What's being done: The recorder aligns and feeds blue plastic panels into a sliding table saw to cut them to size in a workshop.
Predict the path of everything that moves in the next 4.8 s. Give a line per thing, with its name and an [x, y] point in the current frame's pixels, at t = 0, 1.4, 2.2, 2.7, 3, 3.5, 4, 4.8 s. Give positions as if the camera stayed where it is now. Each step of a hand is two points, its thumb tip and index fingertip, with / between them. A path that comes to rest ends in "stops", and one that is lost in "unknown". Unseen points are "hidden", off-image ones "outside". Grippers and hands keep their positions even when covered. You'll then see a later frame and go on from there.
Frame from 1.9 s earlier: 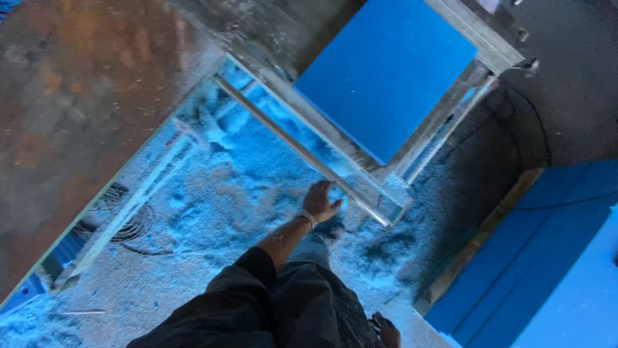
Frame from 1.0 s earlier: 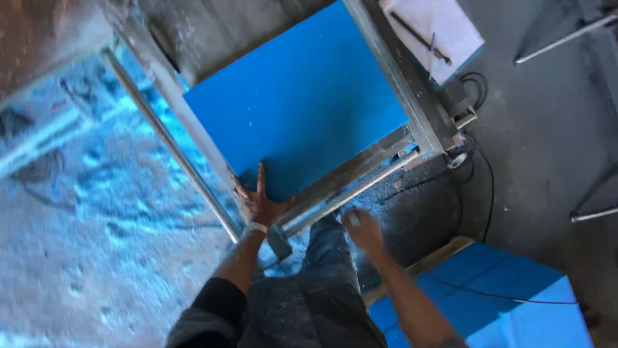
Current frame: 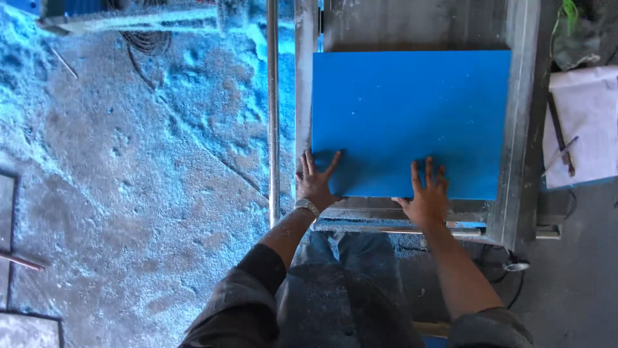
blue rectangular plastic panel: [408, 126] [394, 126] [406, 122] [407, 117] [406, 114] [399, 111] [401, 106] [408, 91]
left hand: [345, 203]/[338, 152] [373, 197]/[377, 153] [378, 192]/[381, 150] [376, 188]/[380, 147] [376, 181]/[381, 142] [374, 176]/[381, 138] [375, 170]/[384, 138] [384, 162]/[390, 130]
right hand: [395, 201]/[414, 163] [386, 200]/[400, 152] [387, 196]/[402, 149] [387, 191]/[402, 144] [387, 187]/[402, 140] [386, 181]/[402, 134] [388, 179]/[402, 130] [389, 167]/[402, 117]

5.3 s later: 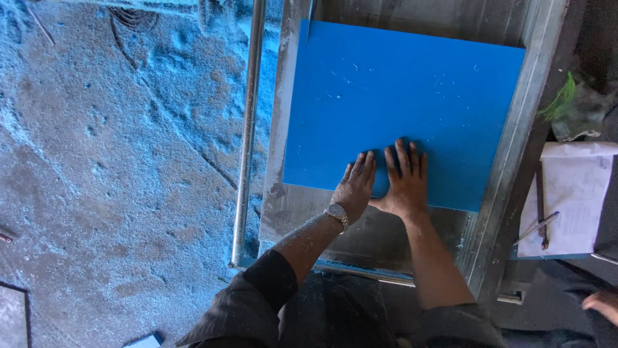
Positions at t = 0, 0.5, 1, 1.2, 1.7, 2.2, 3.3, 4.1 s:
blue rectangular plastic panel: [398, 116] [398, 99] [399, 87] [402, 84] [406, 68] [416, 47] outside outside
left hand: [366, 194]/[373, 162] [366, 176]/[375, 146] [367, 163]/[375, 132] [369, 165]/[377, 131] [374, 153]/[381, 116] [377, 157]/[385, 122] [373, 233]/[380, 174] [376, 232]/[379, 175]
right hand: [368, 200]/[388, 150] [368, 182]/[390, 136] [369, 173]/[391, 122] [372, 169]/[393, 119] [374, 156]/[395, 103] [378, 131]/[399, 82] [379, 98]/[409, 32] [382, 67]/outside

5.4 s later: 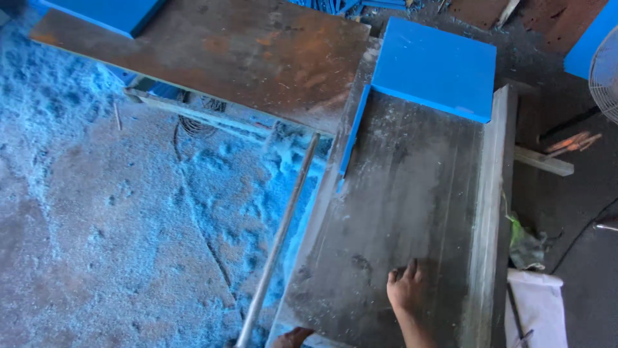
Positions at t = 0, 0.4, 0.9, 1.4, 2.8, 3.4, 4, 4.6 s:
blue rectangular plastic panel: [436, 68] [436, 68] [436, 68] [436, 68] [436, 68] [436, 68] [428, 62] [349, 18]
thin blue plastic strip: [355, 130] [355, 130] [355, 130] [355, 130] [351, 128] outside outside outside
right hand: [393, 268]/[411, 257] [333, 290]/[360, 282] [284, 307]/[314, 303] [295, 278]/[322, 297] [281, 91]/[284, 96] [297, 68]/[308, 71] [296, 63]/[331, 62] [294, 43]/[309, 43]

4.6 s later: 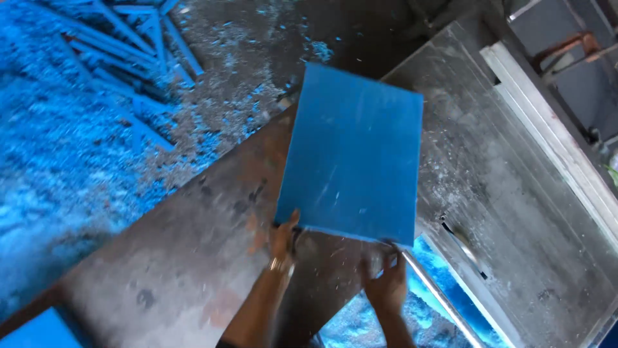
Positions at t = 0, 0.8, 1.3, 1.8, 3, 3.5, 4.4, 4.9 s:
blue rectangular plastic panel: [353, 155] outside outside outside outside outside outside outside
left hand: [296, 211]/[291, 208] outside outside outside outside outside outside outside
right hand: [362, 257]/[381, 243] outside outside outside outside/[172, 340] unknown

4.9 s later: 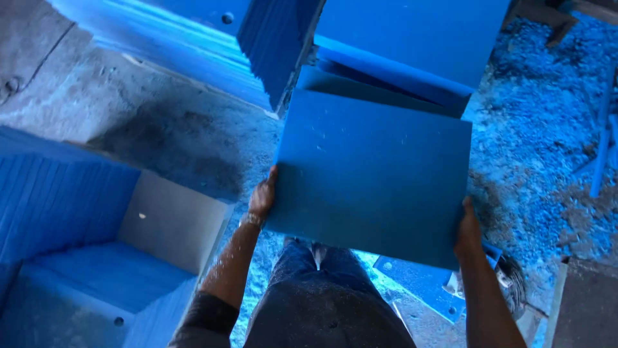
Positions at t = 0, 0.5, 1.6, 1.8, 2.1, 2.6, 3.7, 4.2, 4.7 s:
blue rectangular plastic panel: [372, 177] [362, 143] [371, 146] [371, 146] [371, 146] [371, 146] hidden hidden hidden
left hand: [270, 180]/[272, 169] [300, 189]/[286, 164] [447, 211]/[458, 185] [443, 213]/[454, 186] [454, 209]/[455, 191] [461, 157]/[449, 157] outside outside outside
right hand: [469, 200]/[454, 203] [422, 227]/[431, 231] outside [526, 327]/[511, 323] [549, 293]/[537, 290] [544, 295]/[538, 304] outside outside outside

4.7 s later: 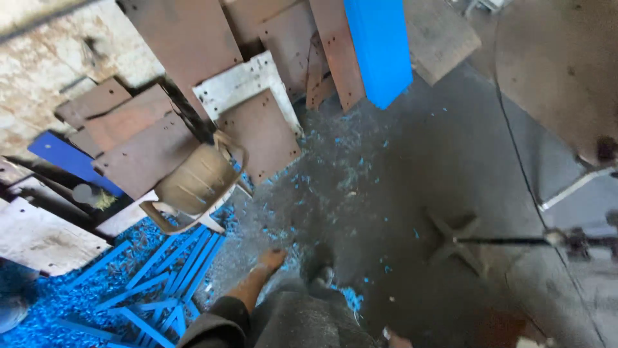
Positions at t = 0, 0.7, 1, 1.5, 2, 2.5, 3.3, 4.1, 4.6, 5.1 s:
long blue plastic board: [381, 46] [381, 46] [381, 46] [381, 46] [363, 41] [361, 44] [408, 36] [437, 110] [394, 107] [292, 150]
left hand: [288, 249]/[284, 252] [359, 127]/[352, 135] [393, 66]/[386, 78] [377, 6]/[373, 14] outside outside outside [425, 68]/[431, 62] [396, 42]/[396, 50] [298, 92]/[303, 96]
right hand: [397, 327]/[393, 332] [458, 172]/[452, 179] [477, 146]/[474, 154] [464, 32]/[459, 42] outside outside outside [435, 45]/[439, 52] [349, 75]/[353, 82] [243, 150]/[248, 154]

